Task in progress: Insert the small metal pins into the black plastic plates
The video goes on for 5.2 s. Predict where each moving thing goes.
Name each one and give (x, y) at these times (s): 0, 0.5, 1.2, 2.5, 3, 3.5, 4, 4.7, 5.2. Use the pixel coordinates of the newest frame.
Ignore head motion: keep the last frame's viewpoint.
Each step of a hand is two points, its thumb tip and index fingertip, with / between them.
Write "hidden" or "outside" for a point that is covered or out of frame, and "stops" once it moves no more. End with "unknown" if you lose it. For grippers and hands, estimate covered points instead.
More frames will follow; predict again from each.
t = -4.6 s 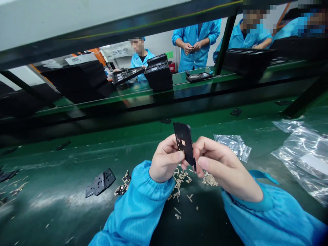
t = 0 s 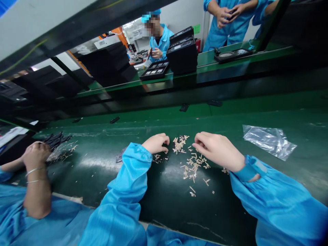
small metal pin: hidden hidden hidden hidden (176, 153) (172, 148) (173, 149) (178, 152) (180, 153)
left hand: (168, 150)/(169, 145) (167, 149)/(165, 149) (165, 151)/(166, 152) (169, 156)/(167, 158) (176, 152)/(175, 151) (170, 146)/(170, 145) (172, 147)/(174, 148) (177, 155)/(178, 155) (178, 157)/(181, 158)
right hand: (195, 144)/(199, 146) (191, 147)/(195, 149) (185, 157)/(188, 159) (183, 163)/(185, 163) (180, 154)/(178, 153) (181, 190)/(180, 186) (174, 191)/(175, 195) (181, 155)/(182, 156) (182, 155)/(182, 158)

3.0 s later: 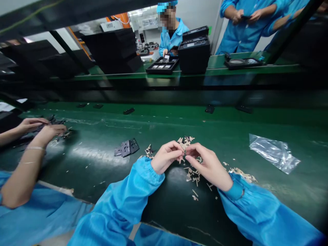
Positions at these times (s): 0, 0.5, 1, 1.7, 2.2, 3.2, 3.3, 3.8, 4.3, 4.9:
small metal pin: (184, 154) (178, 147) (180, 149) (185, 153) (186, 154) (186, 154) (186, 154) (186, 155) (187, 154) (189, 153)
left hand: (185, 153)/(182, 151) (177, 145)/(176, 145) (179, 147)/(180, 148) (183, 155)/(184, 156) (184, 158)/(187, 160) (182, 157)/(185, 159) (183, 158)/(186, 160) (182, 158)/(186, 159) (181, 156)/(185, 158) (182, 161)/(187, 159)
right hand: (188, 156)/(186, 154) (183, 192)/(182, 188) (176, 193)/(177, 197) (189, 157)/(190, 158) (189, 157)/(188, 159) (193, 157)/(189, 159) (192, 158)/(188, 158) (190, 157)/(185, 158) (193, 156)/(189, 159) (190, 156)/(191, 160)

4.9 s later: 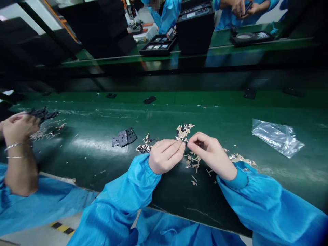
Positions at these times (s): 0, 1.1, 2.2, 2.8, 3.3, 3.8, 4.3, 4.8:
black plastic plate: (123, 138) (120, 135) (193, 148) (193, 145) (191, 146) (192, 147) (193, 150) (192, 151)
small metal pin: (188, 141) (188, 143) (200, 136) (200, 138) (200, 137) (199, 137) (200, 138) (199, 140)
left hand: (180, 149)/(186, 147) (130, 140)/(124, 125) (189, 149)/(185, 156) (189, 149)/(185, 157) (188, 148)/(184, 155) (189, 150)/(184, 157) (190, 151)/(183, 158) (187, 150)/(184, 155)
right hand: (189, 144)/(190, 148) (188, 143)/(192, 147) (201, 140)/(203, 143) (201, 141)/(202, 144) (199, 139)/(201, 143) (200, 140)/(202, 143) (202, 141)/(203, 144) (201, 143)/(203, 146)

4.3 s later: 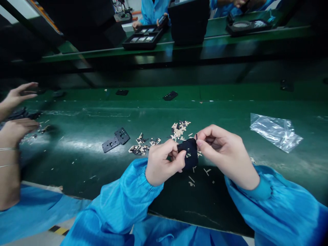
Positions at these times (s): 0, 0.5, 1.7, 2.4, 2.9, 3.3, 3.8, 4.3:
black plastic plate: (189, 154) (187, 156) (185, 153) (184, 159) (185, 162) (186, 160) (163, 122) (170, 122)
left hand: (185, 152)/(178, 161) (182, 152)/(179, 157) (185, 150)/(185, 154) (182, 152)/(184, 156) (179, 151)/(185, 159) (178, 151)/(183, 161) (156, 124)/(161, 120) (170, 132)/(173, 126)
right hand: (198, 140)/(200, 144) (197, 144)/(200, 147) (187, 161)/(194, 164) (188, 169)/(193, 169) (189, 174)/(194, 174) (189, 174)/(195, 175) (186, 141)/(186, 144) (185, 137)/(184, 137)

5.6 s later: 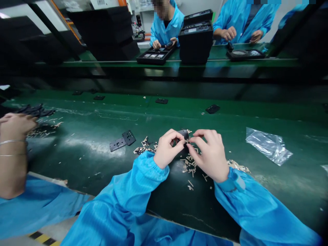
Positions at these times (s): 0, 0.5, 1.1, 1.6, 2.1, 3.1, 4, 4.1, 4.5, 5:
black plastic plate: (182, 139) (185, 141) (184, 141) (181, 141) (181, 149) (181, 141) stops
small metal pin: (187, 141) (188, 143) (187, 144) (193, 141) (191, 143) (193, 146) stops
left hand: (183, 141)/(184, 144) (185, 145)/(188, 148) (184, 144)/(186, 148) (180, 142)/(181, 145) (184, 145)/(181, 146) (182, 150)/(183, 141) stops
right hand: (191, 143)/(191, 142) (192, 145)/(188, 147) (192, 145)/(190, 145) (199, 142)/(196, 145) (198, 146)/(193, 147) (197, 147)/(199, 151) stops

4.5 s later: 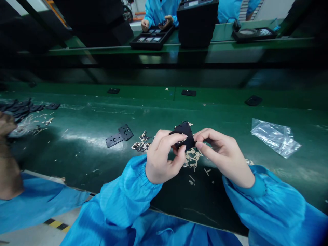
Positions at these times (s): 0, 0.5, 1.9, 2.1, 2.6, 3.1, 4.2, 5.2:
left hand: (181, 144)/(185, 137) (182, 146)/(186, 137) (182, 148)/(173, 122) (181, 145)/(175, 122) (180, 144)/(176, 126) (184, 144)/(180, 123) (192, 145)/(180, 131) (197, 149)/(183, 132)
right hand: (196, 142)/(198, 146) (198, 143)/(199, 147) (201, 148)/(202, 153) (202, 150)/(203, 155) (200, 152)/(200, 157) (196, 152)/(199, 158) (195, 150)/(202, 158) (195, 147)/(198, 155)

